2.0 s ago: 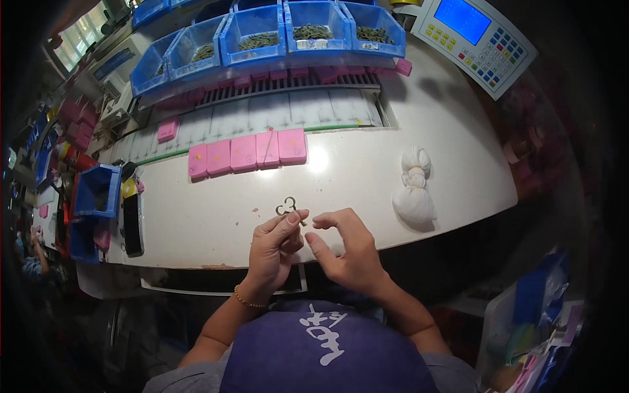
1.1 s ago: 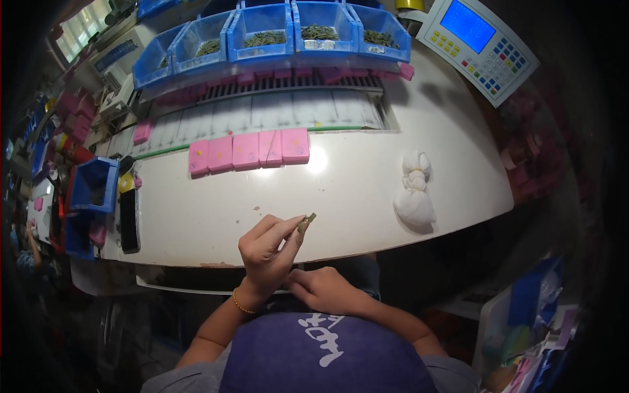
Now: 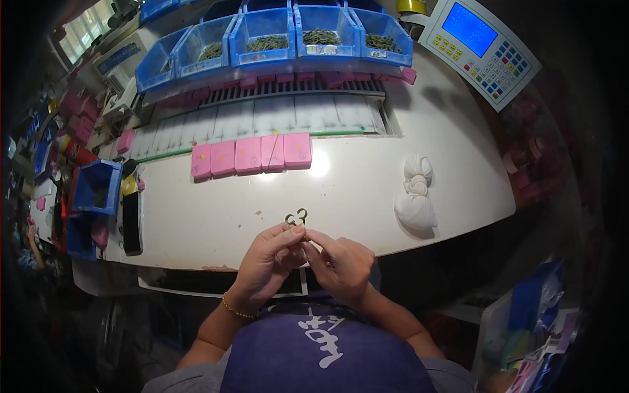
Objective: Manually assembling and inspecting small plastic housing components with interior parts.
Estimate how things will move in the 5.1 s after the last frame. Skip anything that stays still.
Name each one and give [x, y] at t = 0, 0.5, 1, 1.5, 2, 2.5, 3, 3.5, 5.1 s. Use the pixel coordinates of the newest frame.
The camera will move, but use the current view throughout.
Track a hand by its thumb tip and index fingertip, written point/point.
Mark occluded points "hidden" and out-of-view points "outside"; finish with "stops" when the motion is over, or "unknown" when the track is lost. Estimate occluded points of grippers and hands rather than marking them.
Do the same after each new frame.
small dark green ring-shaped part on a stem: [297, 219] [296, 219] [300, 225] [294, 221] [295, 204] [360, 85] hidden hidden hidden
white tied cloth pouch: [417, 197] [417, 197] [417, 197] [417, 197] [417, 197] [417, 197] [417, 197] [418, 181] [431, 172]
left hand: [296, 226]/[304, 236] [299, 227]/[303, 235] [301, 232]/[305, 237] [299, 230]/[304, 231] [300, 212]/[303, 218] [321, 192]/[325, 193] [334, 212]/[334, 210] [344, 219]/[342, 217] [211, 183]/[198, 161]
right hand: [306, 244]/[312, 230] [323, 235]/[322, 212] [326, 226]/[309, 213] [311, 234]/[310, 206] [314, 230]/[315, 210] [373, 103]/[378, 104] [389, 32]/[392, 31] [406, 206]/[405, 186] [332, 49]/[321, 68]

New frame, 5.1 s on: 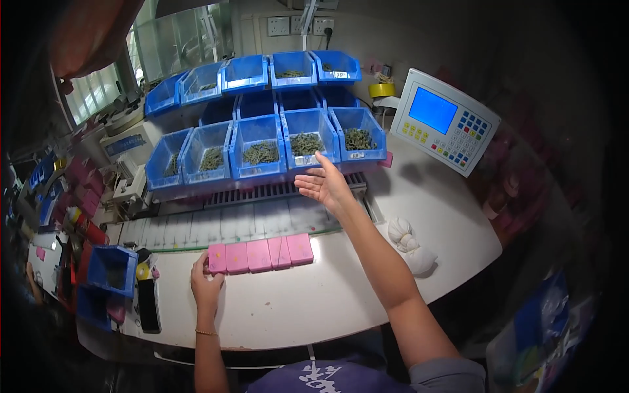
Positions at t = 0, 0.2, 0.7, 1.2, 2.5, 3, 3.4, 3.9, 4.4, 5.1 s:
blue parts bin with white label: [309, 138] [309, 135] [317, 139] [333, 213] [313, 135] [315, 134] [317, 134] [312, 136] stops
pink rectangular block with end hole: [300, 249] [300, 249] [300, 249] [300, 249] [300, 249] [300, 249] [300, 249] [300, 249] [309, 255] [306, 321]
left hand: [220, 273]/[207, 252] [220, 273]/[209, 252] [220, 274]/[210, 253] [217, 274]/[207, 252] [221, 273]/[211, 253] [225, 272]/[212, 250] [226, 270]/[214, 249] [225, 271]/[213, 249] [221, 276]/[209, 258] [316, 330]/[301, 301]
right hand: [317, 153]/[308, 168] [313, 147]/[313, 158] [321, 166]/[318, 167] [338, 258]/[335, 258] [323, 153]/[320, 155] [326, 147]/[324, 148] [324, 144]/[322, 146] [322, 162]/[319, 171] [311, 270]/[317, 232] [310, 335]/[306, 303]

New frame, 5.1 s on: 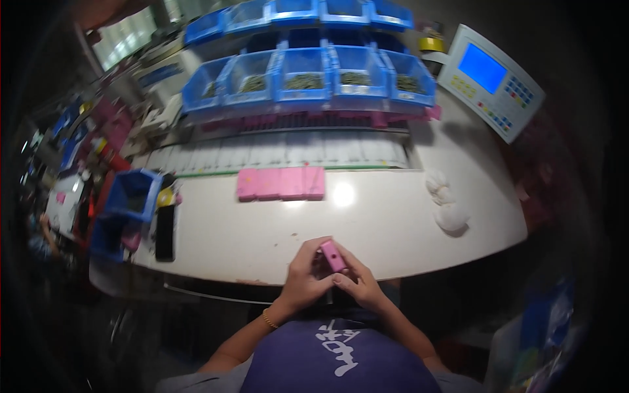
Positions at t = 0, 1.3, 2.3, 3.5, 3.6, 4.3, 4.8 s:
left hand: [339, 274]/[329, 239] [338, 276]/[330, 244] [336, 276]/[329, 244] [341, 276]/[328, 244] [343, 275]/[328, 244] [337, 270]/[326, 238] [336, 266]/[323, 224]
right hand: [333, 277]/[333, 242] [322, 279]/[333, 247] [320, 279]/[332, 247] [320, 282]/[331, 244] [322, 279]/[330, 242] [340, 257]/[329, 235] [334, 258]/[334, 231]

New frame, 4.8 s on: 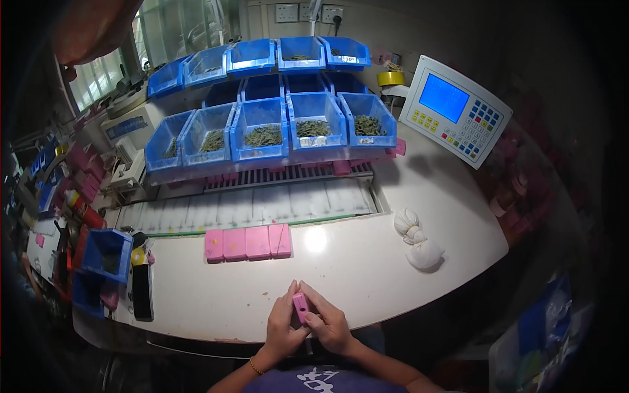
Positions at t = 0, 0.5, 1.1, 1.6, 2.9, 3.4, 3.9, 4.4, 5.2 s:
pink rectangular block with end hole: [302, 308] [305, 303] [316, 303] [310, 309] [296, 304] [297, 305] stops
left hand: [312, 319]/[294, 281] [304, 320]/[303, 289] [311, 319]/[311, 291] [310, 321]/[307, 292] [293, 312]/[286, 297] [285, 305]/[287, 293] [285, 304]/[288, 293] [286, 304]/[289, 293] [292, 306]/[292, 294]

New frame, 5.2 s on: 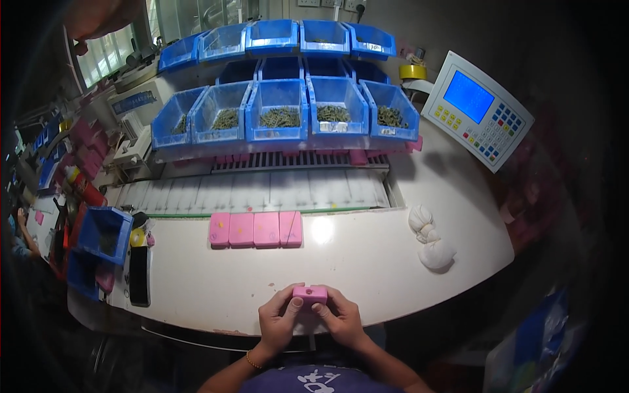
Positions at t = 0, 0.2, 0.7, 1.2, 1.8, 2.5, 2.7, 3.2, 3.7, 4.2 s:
pink rectangular block with end hole: [310, 297] [313, 294] [317, 294] [318, 292] [321, 289] [315, 291] [307, 291] [302, 293] stops
left hand: [300, 299]/[300, 285] [303, 297]/[303, 285] [309, 299]/[307, 284] [311, 301]/[307, 285] [315, 301]/[310, 284] [311, 302]/[306, 285] [305, 301]/[301, 285] [300, 298]/[294, 283] [295, 295]/[292, 281] [295, 296]/[295, 290]
right hand: [314, 306]/[314, 287] [315, 305]/[316, 287] [319, 303]/[319, 288] [322, 299]/[320, 286] [325, 295]/[323, 284] [320, 297]/[319, 282] stops

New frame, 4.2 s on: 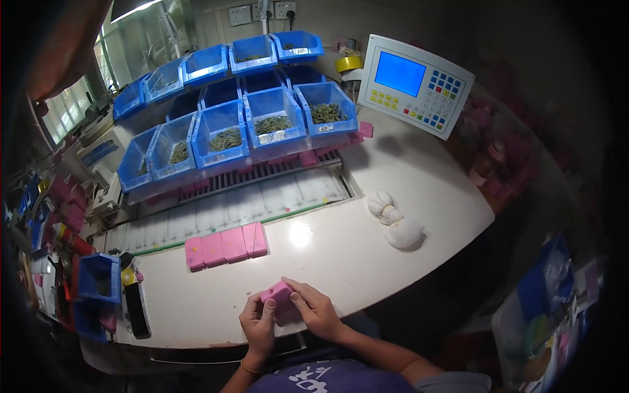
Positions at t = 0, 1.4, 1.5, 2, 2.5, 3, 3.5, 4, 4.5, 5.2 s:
pink rectangular block with end hole: [277, 297] [285, 289] [286, 288] [286, 288] [304, 297] [314, 293] [314, 293] [317, 292] [315, 293] [332, 267]
pink rectangular block with red marking: [213, 250] [213, 250] [213, 250] [213, 250] [213, 250] [213, 250] [216, 248] [172, 232] [173, 236] [215, 248]
left hand: [272, 299]/[272, 294] [271, 291]/[274, 280] [271, 291]/[274, 279] [268, 292]/[274, 279] [286, 309]/[281, 289] [211, 271]/[192, 234] [224, 264]/[216, 230] [151, 241]/[178, 213] [150, 245]/[180, 218] [224, 262]/[212, 233]
right hand: [294, 295]/[286, 279] [303, 296]/[296, 275] [303, 295]/[296, 275] [306, 288]/[296, 272] [314, 287]/[299, 280] [318, 276]/[302, 276] [319, 275]/[302, 278] [320, 277]/[305, 278] [319, 277]/[303, 279] [331, 266]/[309, 261]

